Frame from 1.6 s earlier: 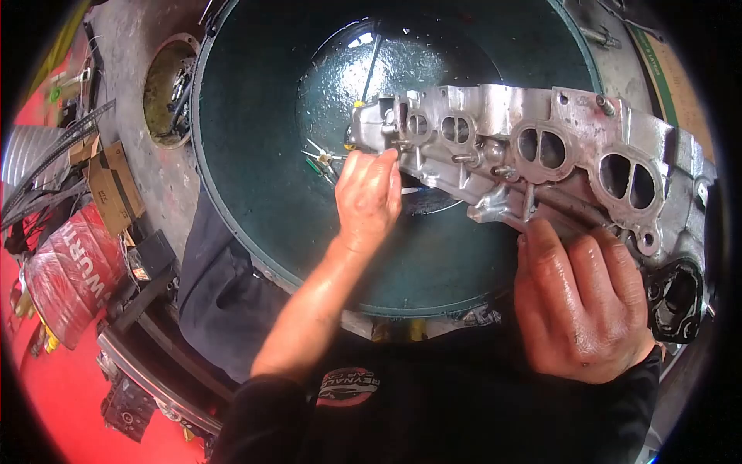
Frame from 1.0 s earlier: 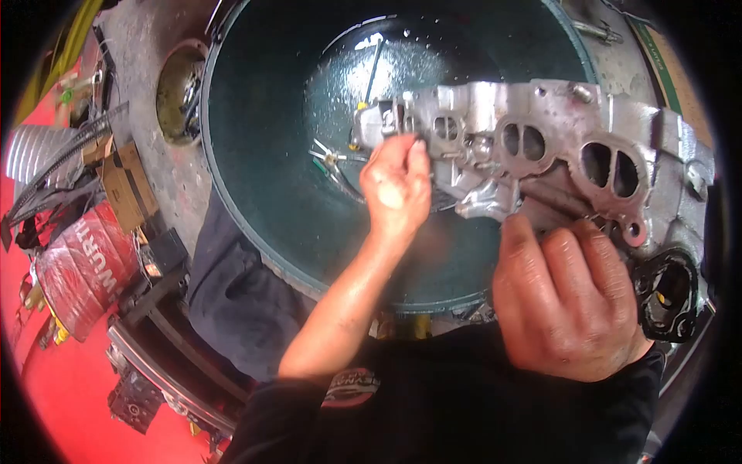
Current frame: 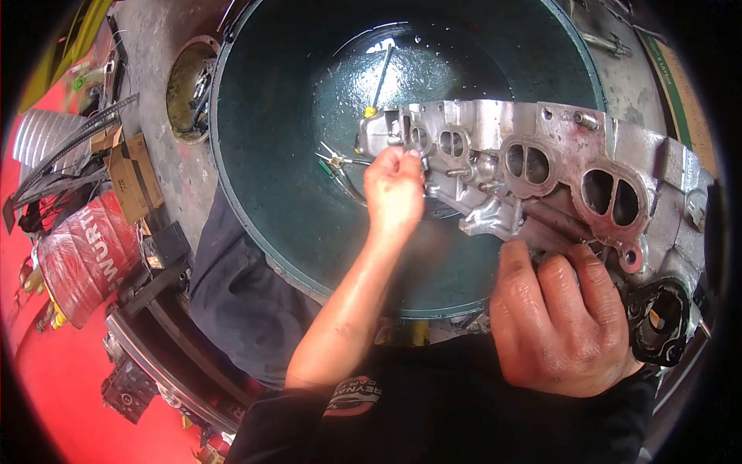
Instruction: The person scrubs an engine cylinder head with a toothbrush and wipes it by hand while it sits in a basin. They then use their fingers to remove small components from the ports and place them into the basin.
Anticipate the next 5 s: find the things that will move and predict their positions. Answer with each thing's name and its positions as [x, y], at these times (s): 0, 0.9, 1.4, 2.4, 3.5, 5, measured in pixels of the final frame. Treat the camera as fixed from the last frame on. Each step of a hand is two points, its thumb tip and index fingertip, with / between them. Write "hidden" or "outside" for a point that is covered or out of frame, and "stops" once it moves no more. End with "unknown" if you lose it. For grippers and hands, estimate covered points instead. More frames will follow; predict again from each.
aluminium engine cylinder head: [522, 176] [515, 177] [497, 181] [419, 216] [471, 190] [493, 207]
small dark abrasive pad: [415, 153] [392, 153] hidden hidden hidden hidden
left hand: [411, 151]/[418, 167] [384, 150]/[391, 164] [421, 142]/[417, 156] [387, 196]/[387, 197] [404, 169]/[400, 166] [406, 166]/[403, 162]
right hand: [526, 287]/[528, 261] [528, 278]/[525, 263] [523, 268]/[521, 258] [500, 280]/[478, 262] [616, 241]/[652, 174] [627, 240]/[661, 191]

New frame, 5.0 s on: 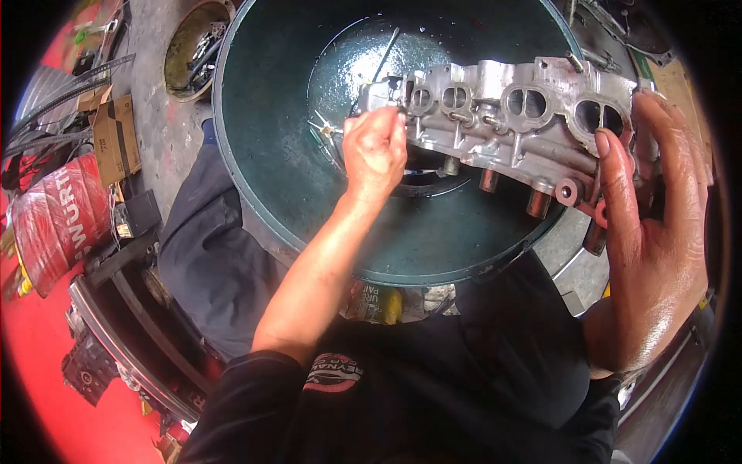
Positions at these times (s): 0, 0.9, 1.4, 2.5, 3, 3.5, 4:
aluminium engine cylinder head: [504, 125] [478, 112] [473, 111] [478, 110] [487, 112] [496, 116] [497, 117]
right hand: [620, 152]/[639, 106] [626, 138]/[635, 100] [622, 127]/[633, 101] [624, 135]/[634, 98] [621, 147]/[634, 102] [625, 149]/[636, 106] [619, 161]/[634, 112]

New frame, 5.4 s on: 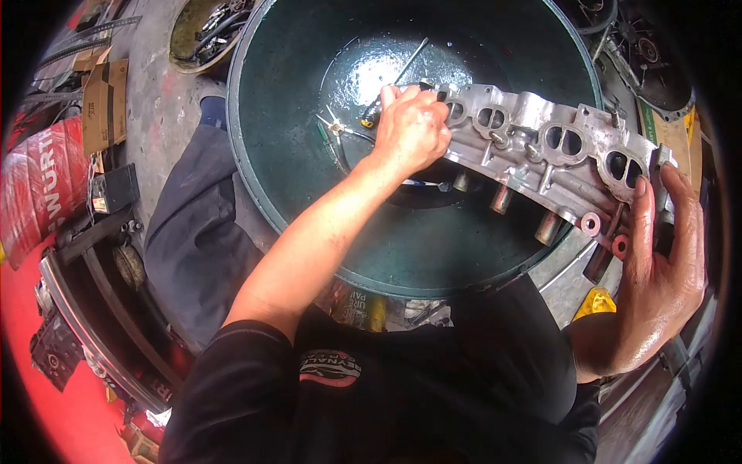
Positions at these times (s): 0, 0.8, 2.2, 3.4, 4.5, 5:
aluminium engine cylinder head: [527, 147] [521, 185] [519, 152] [511, 160] stops
small dark abrasive pad: hidden [389, 104] [418, 110] [424, 105] hidden hidden
left hand: [441, 127]/[435, 127] [397, 156]/[386, 126] [411, 113]/[415, 109] [424, 113]/[421, 109] [429, 100]/[428, 97] [465, 107]/[462, 107]
right hand: [647, 189]/[662, 167] [648, 196]/[669, 185] [662, 195]/[680, 183] [666, 208]/[687, 189] [660, 209]/[680, 189] [663, 199]/[682, 182]

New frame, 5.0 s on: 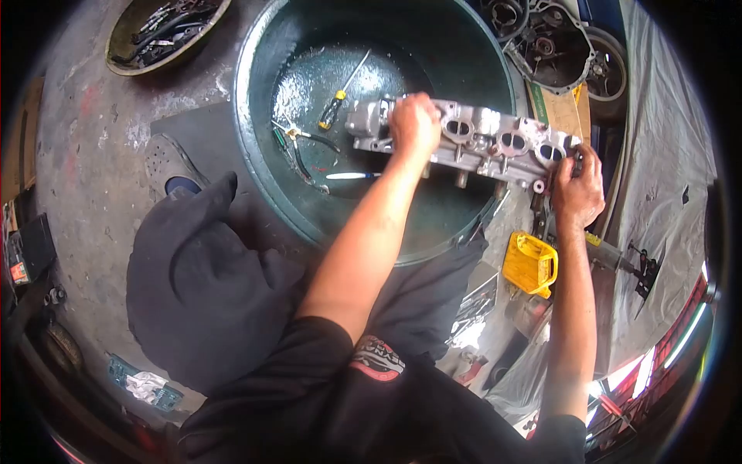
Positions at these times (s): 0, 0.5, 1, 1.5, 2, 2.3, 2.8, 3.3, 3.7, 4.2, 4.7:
small dark abrasive pad: hidden [414, 70] hidden hidden hidden hidden [440, 84] [441, 83] [446, 84] [416, 55] [390, 79]
left hand: [433, 111]/[429, 112] [408, 77]/[407, 80] [444, 110]/[439, 104] [465, 96]/[457, 87] [456, 74]/[451, 67] [468, 102]/[466, 96] [441, 89]/[434, 89] [442, 91]/[435, 87] [447, 93]/[440, 88] [414, 55]/[407, 51] [422, 94]/[425, 93]
right hand: [573, 152]/[583, 142] [571, 159]/[582, 147] [571, 160]/[580, 147] [571, 159]/[580, 152] [570, 159]/[580, 153] [571, 159]/[580, 149] [534, 127]/[550, 109] [476, 108]/[486, 104] [445, 219]/[448, 209] [577, 155]/[584, 147] [590, 154]/[587, 141]

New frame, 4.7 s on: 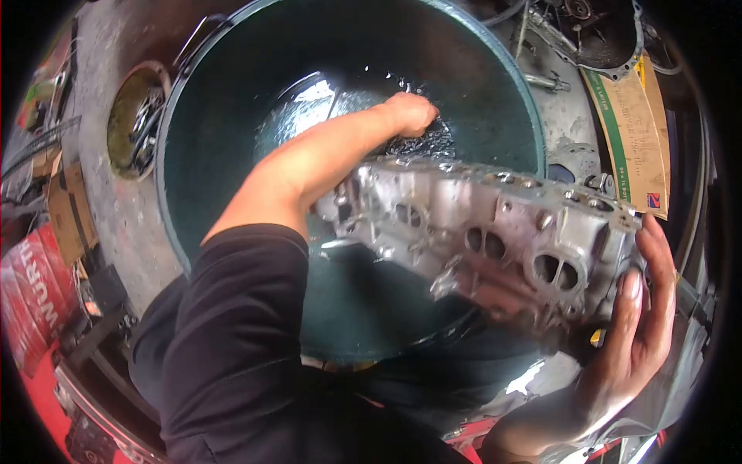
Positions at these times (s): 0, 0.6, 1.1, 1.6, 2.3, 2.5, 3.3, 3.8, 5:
aluminium engine cylinder head: [458, 238] [471, 198] [485, 208] [484, 205] [482, 209] [481, 201] [487, 202] [483, 200] [484, 187]
small dark abrasive pad: [330, 143] [296, 203] [342, 205] hidden hidden hidden hidden hidden hidden
left hand: [417, 125]/[427, 120] [305, 212]/[292, 197] [349, 202]/[347, 192] [384, 203]/[384, 200] [393, 235]/[393, 218] [384, 221]/[387, 211] [395, 225]/[387, 210] [382, 208]/[386, 200] [388, 205]/[388, 194]
right hand: [640, 276]/[645, 230] [619, 266]/[632, 229] [614, 272]/[637, 234] [612, 274]/[639, 229] [611, 272]/[638, 229] [616, 262]/[639, 223] [608, 263]/[637, 225] [602, 268]/[630, 226] [616, 227]/[643, 190]

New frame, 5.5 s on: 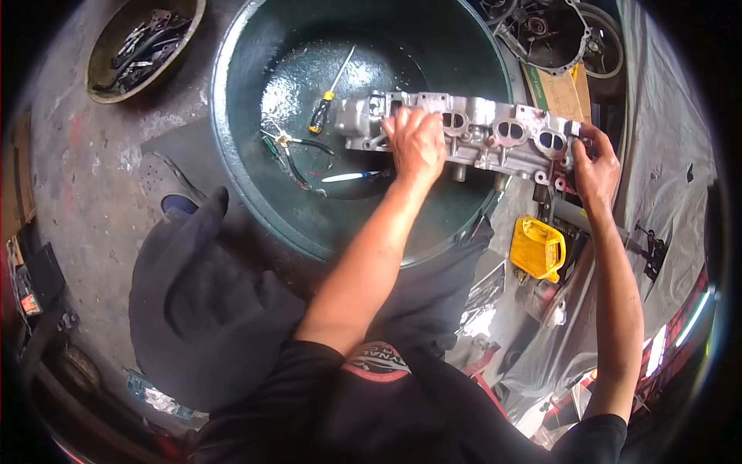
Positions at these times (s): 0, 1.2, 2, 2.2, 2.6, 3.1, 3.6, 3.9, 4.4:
left hand: [439, 130]/[440, 120] [446, 134]/[446, 126] [447, 134]/[447, 134] [442, 128]/[444, 132] [456, 145]/[457, 146] [454, 138]/[454, 142] [449, 140]/[452, 144] [440, 128]/[442, 131] [442, 142]/[445, 127]

